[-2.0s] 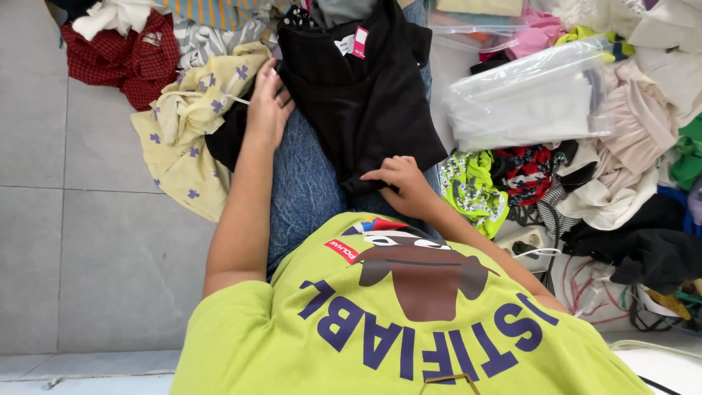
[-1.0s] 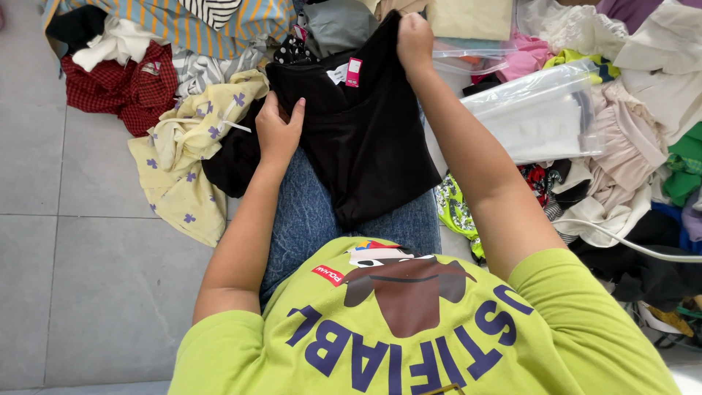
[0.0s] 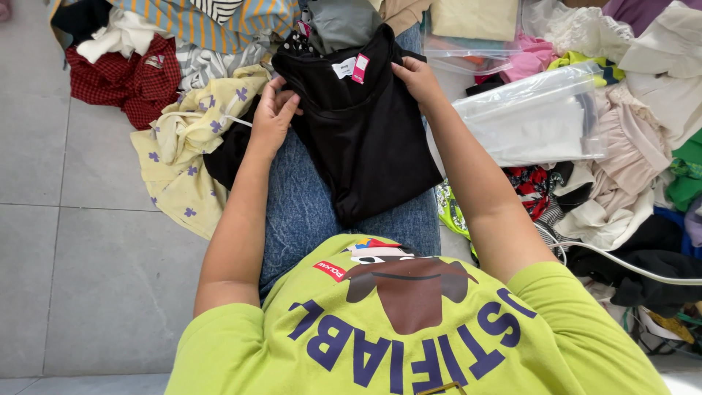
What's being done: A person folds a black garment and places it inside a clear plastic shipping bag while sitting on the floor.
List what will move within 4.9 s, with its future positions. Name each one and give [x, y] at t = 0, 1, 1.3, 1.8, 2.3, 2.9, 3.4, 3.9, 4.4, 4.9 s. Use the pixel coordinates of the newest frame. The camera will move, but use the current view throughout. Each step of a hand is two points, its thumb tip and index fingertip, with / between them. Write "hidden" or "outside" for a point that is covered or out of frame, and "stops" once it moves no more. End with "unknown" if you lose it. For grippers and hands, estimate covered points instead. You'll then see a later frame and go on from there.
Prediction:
left hand: [296, 98]/[287, 80] [279, 80]/[279, 81] [286, 36]/[285, 41] [291, 89]/[287, 71] [279, 82]/[253, 59] [299, 100]/[270, 99] [296, 59]/[290, 48] [334, 120]/[307, 94] [343, 228]/[338, 173] [355, 225]/[352, 172]
right hand: [393, 65]/[389, 69] [394, 64]/[419, 33] [332, 213]/[309, 171] [349, 232]/[327, 186] [407, 159]/[426, 135] [409, 163]/[420, 154] [414, 178]/[420, 143] [408, 177]/[434, 138] unknown

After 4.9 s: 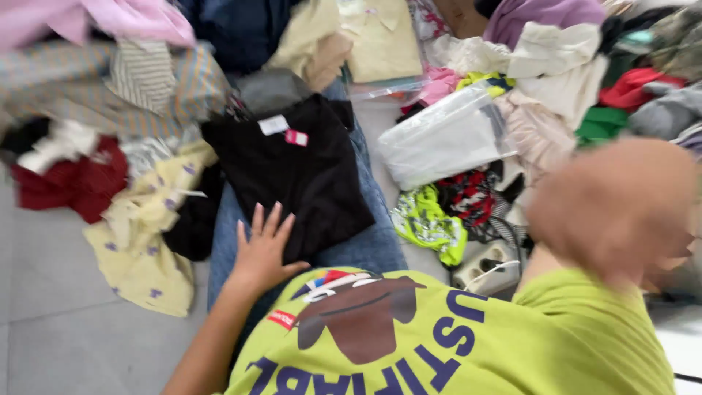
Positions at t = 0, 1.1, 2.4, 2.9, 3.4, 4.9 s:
clear plastic bag: [444, 140] [422, 140] [269, 219] [273, 221] [248, 195] [249, 183]
left hand: [304, 268]/[290, 217] [301, 258]/[286, 212] [277, 199]/[259, 177] [129, 208]/[223, 184] [221, 242]/[209, 236] [339, 236]/[324, 237]
right hand: [645, 47]/[618, 83] [459, 135]/[463, 131] [315, 272]/[323, 267] [339, 233]/[335, 234] [370, 185]/[369, 194] [329, 237]/[327, 229]

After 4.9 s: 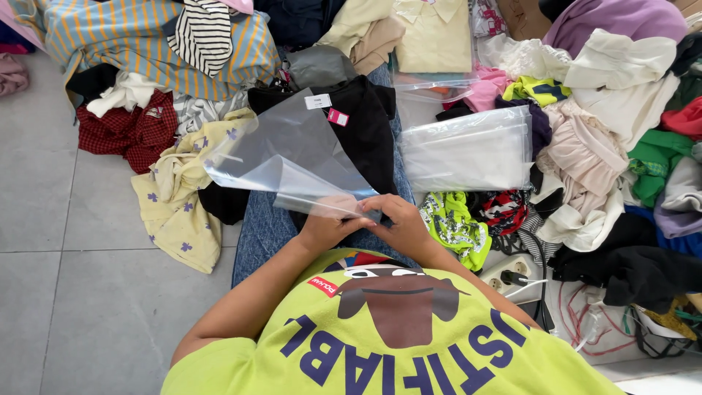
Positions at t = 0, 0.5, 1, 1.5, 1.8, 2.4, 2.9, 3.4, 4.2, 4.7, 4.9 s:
clear plastic bag: [291, 156] [305, 155] [324, 153] [341, 148] [344, 142] [324, 120] [351, 123] [336, 127] [341, 126] [240, 58] [212, 87]
left hand: [373, 220]/[357, 219] [390, 212]/[365, 221] [364, 207]/[341, 223] [382, 209]/[360, 175] [354, 197]/[373, 197] [367, 209]/[382, 205] [334, 182]/[351, 171] [290, 183]/[308, 182] [294, 146]/[299, 134] [130, 89]/[133, 73] [203, 121]/[224, 116]
right hand: [364, 218]/[363, 210] [378, 209]/[382, 210] [396, 202]/[401, 183] [420, 182]/[421, 185] [415, 184]/[432, 173] [380, 202]/[409, 206] [401, 182]/[403, 184] [399, 183]/[400, 171] [389, 178]/[418, 121] [388, 169]/[411, 128] [379, 165]/[395, 142]

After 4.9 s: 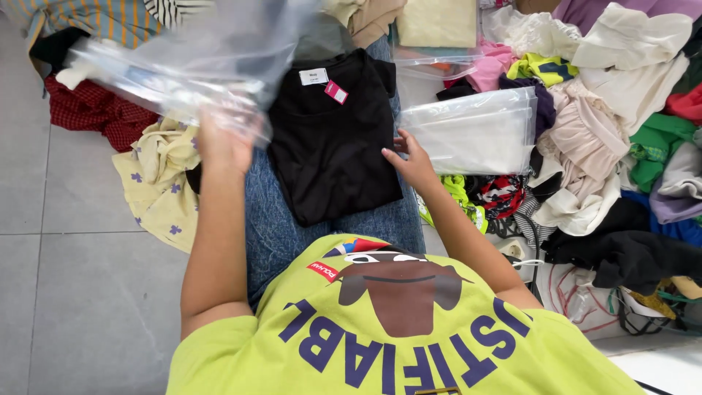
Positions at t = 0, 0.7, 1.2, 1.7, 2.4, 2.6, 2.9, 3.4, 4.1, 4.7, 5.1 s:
black top with pink tag: [332, 140] [361, 149] [389, 171] [395, 172] [407, 192] [414, 178] [438, 172] [488, 144] [395, 181] [449, 154] [404, 183]
clear plastic bag: [208, 60] [275, 74] [311, 98] [314, 94] [336, 100] [312, 105] [352, 39] [384, 102] [367, 115] [301, 98] [324, 100]
left hand: [200, 98]/[221, 93] [264, 118]/[295, 119] [305, 146]/[327, 144] [313, 142]/[330, 144] [371, 133]/[363, 133] [323, 114]/[339, 130] [327, 59]/[353, 25] [360, 150]/[356, 128] [356, 146]/[341, 104] [310, 108]/[322, 105] [360, 138]/[363, 121]
right hand: [382, 150]/[399, 126] [391, 154]/[395, 128] [417, 151]/[418, 155] [404, 154]/[415, 144] [379, 168]/[391, 164] [394, 164]/[403, 153] [430, 165]/[430, 154] [474, 183]/[488, 156] [418, 207]/[407, 184] [449, 186]/[444, 171] [431, 204]/[429, 183]

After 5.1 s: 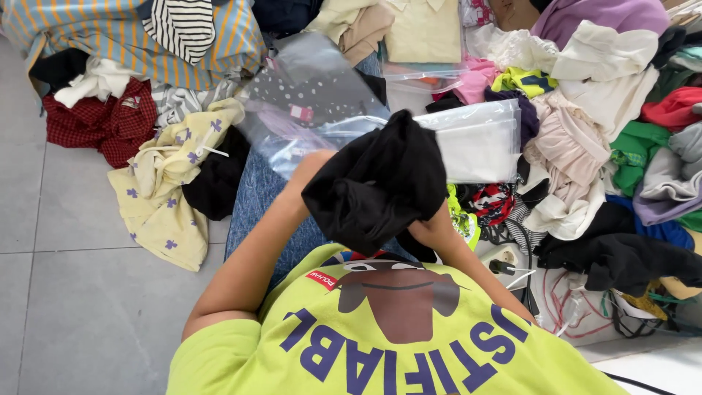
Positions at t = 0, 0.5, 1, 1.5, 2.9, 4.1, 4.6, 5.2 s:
black top with pink tag: [378, 184] [372, 180] [373, 169] [367, 177] [412, 129] [430, 130] [379, 162] [368, 159]
clear plastic bag: [307, 104] [312, 85] [288, 88] [287, 92] [417, 103] [435, 118] [383, 156] [368, 153]
left hand: [344, 142]/[347, 125] [347, 145]/[351, 132] [341, 130]/[342, 119] [352, 146]/[338, 142] [425, 214]/[435, 215] [389, 226]/[381, 218] [313, 137]/[360, 140] [287, 129]/[330, 133]
right hand: [416, 206]/[414, 185] [403, 206]/[398, 192] [396, 205]/[403, 193] [382, 207]/[382, 196] [406, 143]/[442, 141] [423, 115]/[446, 112] [381, 174]/[388, 144] [383, 170]/[398, 133]

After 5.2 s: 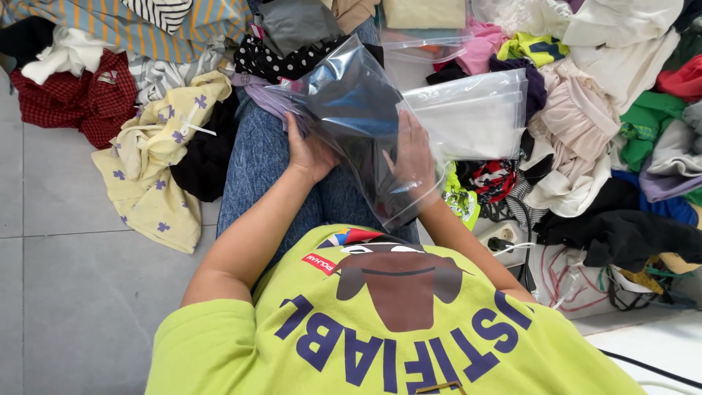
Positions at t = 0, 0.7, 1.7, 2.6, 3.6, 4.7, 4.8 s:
black top with pink tag: [367, 137] [357, 133] [354, 130] [364, 129] [393, 112] [377, 128] [382, 128]
clear plastic bag: [367, 132] [360, 129] [359, 127] [366, 127] [392, 112] [382, 126] [385, 126]
left hand: [281, 106]/[327, 110] [283, 105]/[331, 105] [282, 98]/[329, 95] [308, 99]/[270, 75] [413, 160]/[411, 161] [437, 209]/[439, 206] [442, 217]/[446, 214]
right hand: [383, 149]/[399, 110] [353, 135]/[374, 116] [347, 146]/[342, 129] [331, 144]/[341, 106] [342, 78]/[401, 76] [333, 122]/[320, 100] [335, 121]/[326, 92]

